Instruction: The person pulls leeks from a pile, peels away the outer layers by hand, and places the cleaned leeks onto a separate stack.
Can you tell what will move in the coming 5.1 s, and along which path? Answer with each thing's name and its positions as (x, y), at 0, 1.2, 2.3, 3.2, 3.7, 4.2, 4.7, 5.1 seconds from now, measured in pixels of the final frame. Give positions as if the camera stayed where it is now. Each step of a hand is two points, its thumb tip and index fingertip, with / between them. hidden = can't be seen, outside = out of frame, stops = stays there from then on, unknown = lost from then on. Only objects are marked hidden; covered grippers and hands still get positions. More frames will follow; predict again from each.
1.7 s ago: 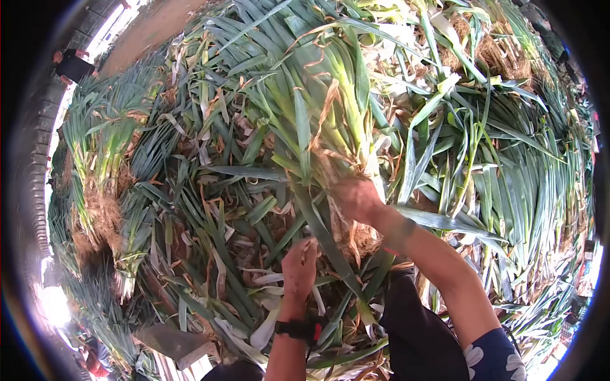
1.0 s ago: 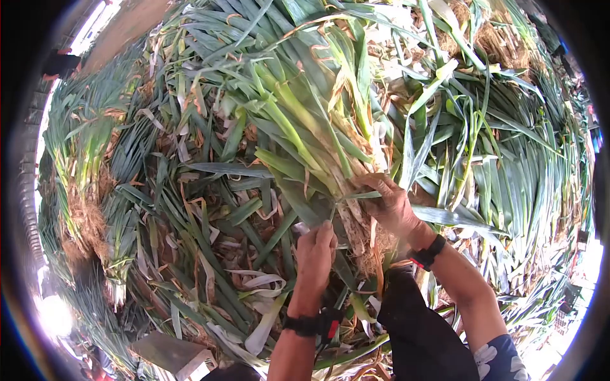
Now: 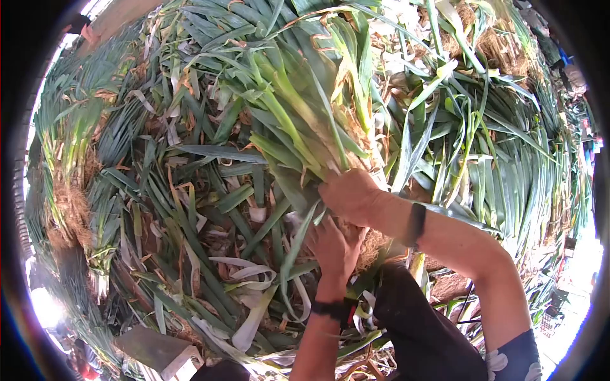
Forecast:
bundle of unpeeled leeks: (307, 119) (317, 118) (303, 111) (297, 110) (302, 121) stops
long leaf strip tie: (300, 238) (368, 172) (356, 275) (302, 326) (272, 349) hidden hidden hidden
left hand: (361, 231)/(324, 210) (364, 210)/(334, 181) (337, 300)/(337, 291) (385, 346)/(386, 330) (221, 373)/(231, 367) unknown
right hand: (339, 206)/(330, 194) (393, 207)/(397, 200) (397, 277)/(394, 273) (394, 299)/(386, 284) (463, 265)/(457, 262) unknown

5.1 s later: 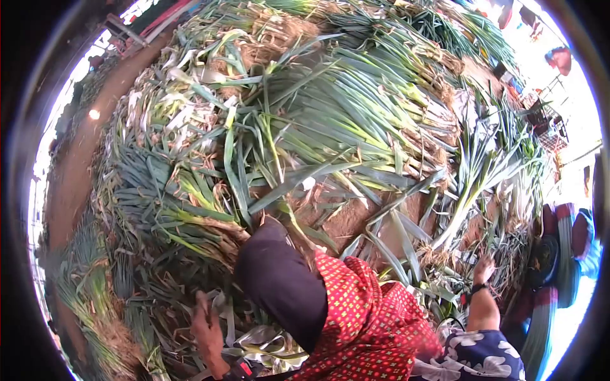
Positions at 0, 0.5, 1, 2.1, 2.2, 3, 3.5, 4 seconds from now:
thick leek: hidden hidden hidden (189, 276) (196, 277) (167, 240) (161, 225) (149, 286)
left hand: (212, 310)/(206, 299) (209, 345)/(201, 337) (177, 348)/(171, 341) (211, 300)/(214, 298) (221, 308)/(220, 305) (196, 316)/(198, 317) (227, 347)/(228, 349) (166, 305)/(152, 289)
right hand: (481, 255)/(483, 254) (432, 226)/(433, 226) (199, 174)/(197, 170) (227, 314)/(232, 308) (220, 291)/(224, 285) (131, 221)/(132, 210) (132, 181)/(139, 176) (125, 285)/(127, 269)

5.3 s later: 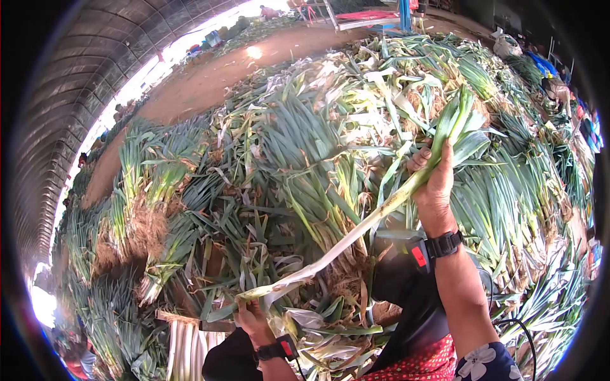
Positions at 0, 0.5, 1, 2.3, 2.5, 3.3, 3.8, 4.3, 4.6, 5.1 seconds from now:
thick leek: (405, 190) (392, 199) (351, 227) (354, 219) (362, 211) (403, 197) (425, 189) (437, 184) (410, 194) (404, 202)
left hand: (238, 298)/(238, 297) (262, 288)/(263, 288) (354, 261)/(353, 262) (326, 266)/(317, 262) (328, 286)/(317, 287) (311, 332)/(297, 331) (202, 314)/(206, 308) (222, 295)/(221, 299) (347, 280)/(345, 265) (350, 287)/(355, 276)
right hand: (448, 141)/(429, 142) (404, 151)/(388, 158) (345, 188)/(338, 197) (346, 179)/(349, 177) (358, 170)/(360, 169) (435, 142)/(421, 151) (469, 144)/(452, 148) (482, 143)/(460, 135) (452, 140)/(419, 129) (428, 145)/(401, 139)

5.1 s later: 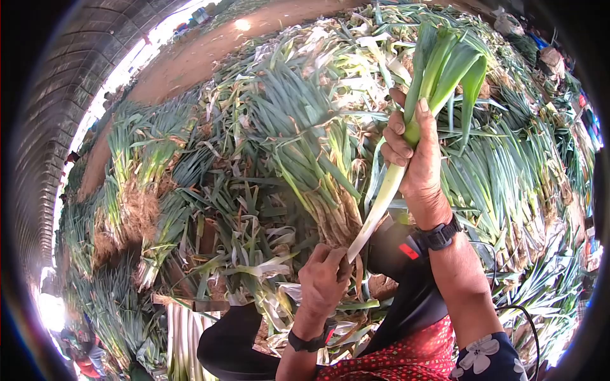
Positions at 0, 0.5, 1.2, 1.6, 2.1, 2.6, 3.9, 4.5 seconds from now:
thick leek: (398, 167) (401, 170) (401, 167) (410, 168) (407, 173) (419, 174) (230, 248) hidden
left hand: (341, 263)/(345, 251) (277, 258)/(280, 258) (292, 277)/(294, 258) (263, 282)/(264, 275) (323, 301)/(324, 290) (320, 294)/(326, 297) (210, 232)/(226, 207) unknown
right hand: (425, 101)/(394, 95) (439, 98)/(397, 89) (446, 101)/(412, 93) (459, 101)/(424, 89) (455, 101)/(406, 86) (473, 96)/(429, 93) (270, 257)/(265, 252) (353, 246)/(344, 233)

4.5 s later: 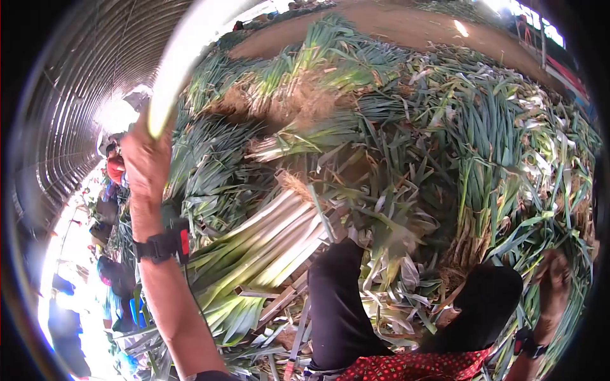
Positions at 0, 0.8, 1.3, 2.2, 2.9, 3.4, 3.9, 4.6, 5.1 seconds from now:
thick leek: (164, 100) (225, 241) (254, 229) (254, 229) (254, 229) (254, 229) (254, 229) hidden hidden
slender leek: hidden hidden hidden (493, 192) (474, 205) (467, 216) (470, 236) (440, 223) (504, 191)
left hand: (172, 113)/(163, 105) (236, 246)/(232, 235) (233, 243)/(232, 231) (459, 231)/(460, 222) (457, 237)/(448, 241) (442, 250)/(435, 257) (436, 305)/(428, 308) (427, 257)/(427, 242) (464, 229)/(456, 231)
right hand: (557, 259)/(546, 252) (499, 262)/(491, 257) (537, 357)/(529, 363) (470, 251)/(476, 250) (470, 244)/(464, 242) (475, 266)/(474, 272) (463, 237)/(458, 236) (429, 224)/(435, 217) (512, 189)/(520, 172)

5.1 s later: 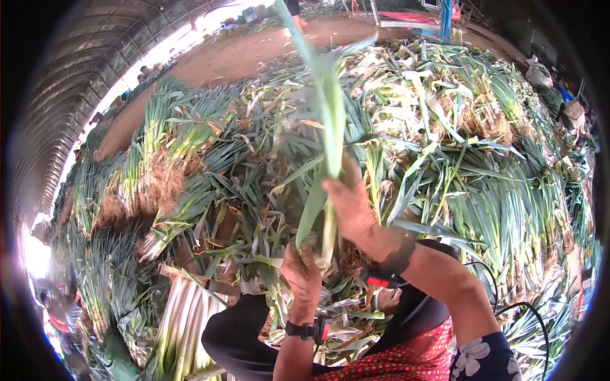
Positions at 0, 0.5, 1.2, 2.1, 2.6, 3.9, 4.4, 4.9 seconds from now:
slender leek: (333, 181) (408, 189) (438, 188) (376, 191) (374, 201) (430, 183) (400, 154) (392, 171)
left hand: (304, 245)/(302, 248) (289, 268)/(296, 270) (346, 325)/(334, 324) (376, 238)/(370, 208) (370, 259)/(363, 253) (332, 261)/(322, 240) (357, 262)/(351, 258) (376, 245)/(366, 224)
right hand: (324, 182)/(334, 155) (419, 144)/(413, 146) (449, 140)/(441, 138) (391, 170)/(357, 174) (383, 166)/(358, 182) (465, 134)/(450, 138) (408, 186)/(393, 169) (400, 163)/(393, 155)

